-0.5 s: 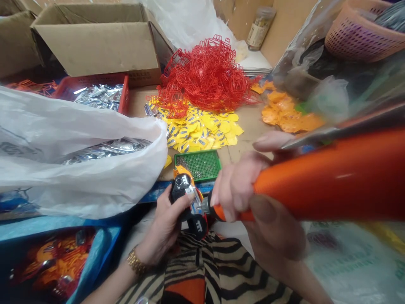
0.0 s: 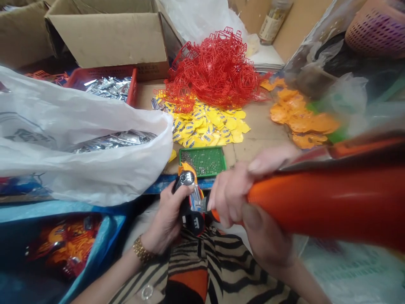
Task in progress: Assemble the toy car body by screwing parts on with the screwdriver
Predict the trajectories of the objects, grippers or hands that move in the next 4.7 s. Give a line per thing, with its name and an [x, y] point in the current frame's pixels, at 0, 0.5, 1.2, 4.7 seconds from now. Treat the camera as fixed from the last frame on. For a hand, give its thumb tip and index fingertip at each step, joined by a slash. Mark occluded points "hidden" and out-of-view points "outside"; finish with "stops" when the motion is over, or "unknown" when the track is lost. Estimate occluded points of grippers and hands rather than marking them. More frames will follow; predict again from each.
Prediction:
orange electric screwdriver: hidden [335, 176] [349, 135] [329, 2]
orange and black toy car body: [191, 199] [187, 202] [180, 203] [131, 200]
left hand: [194, 184]/[189, 188] [191, 188]/[188, 185] [158, 190]/[181, 180] [123, 197]/[154, 179]

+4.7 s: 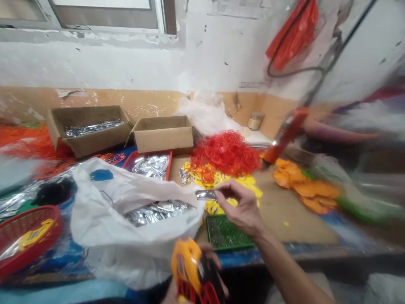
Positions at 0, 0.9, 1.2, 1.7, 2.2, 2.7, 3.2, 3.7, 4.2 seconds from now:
orange and black toy car body: [195, 272] outside outside outside [201, 266] [202, 260] [208, 264] [212, 267] [222, 265]
chrome side trim piece: [206, 195] [222, 289] [230, 303] [231, 295] [220, 268] [220, 258] [219, 262] [218, 271] [223, 268]
left hand: [193, 267]/[207, 248] outside/[213, 267] outside/[217, 274] outside/[207, 289] [209, 269]/[205, 242] [214, 264]/[205, 236] [211, 263]/[206, 236] [208, 266]/[211, 244] [221, 263]/[217, 253]
right hand: [215, 191]/[214, 193] outside/[232, 302] outside outside [231, 281]/[224, 277] [231, 273]/[223, 266] [227, 283]/[220, 268] [224, 291]/[221, 257] [232, 285]/[227, 264]

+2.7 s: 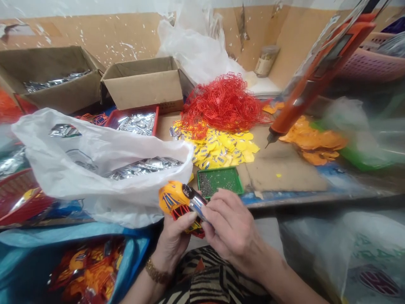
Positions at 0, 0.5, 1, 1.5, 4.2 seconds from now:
orange electric screwdriver: [316, 78] [316, 78] [316, 78] [316, 78] [311, 54]
orange and black toy car body: [184, 209] [186, 212] [191, 214] [201, 212] hidden
chrome side trim piece: [199, 207] [197, 210] [195, 217] [201, 215] hidden
left hand: [194, 211]/[189, 189] [190, 211]/[189, 189] [187, 213]/[194, 195] [199, 211]/[199, 203] unknown
right hand: [208, 218]/[200, 213] [203, 226]/[197, 214] [200, 231]/[198, 206] [209, 227]/[204, 212] [264, 89]/[263, 86]

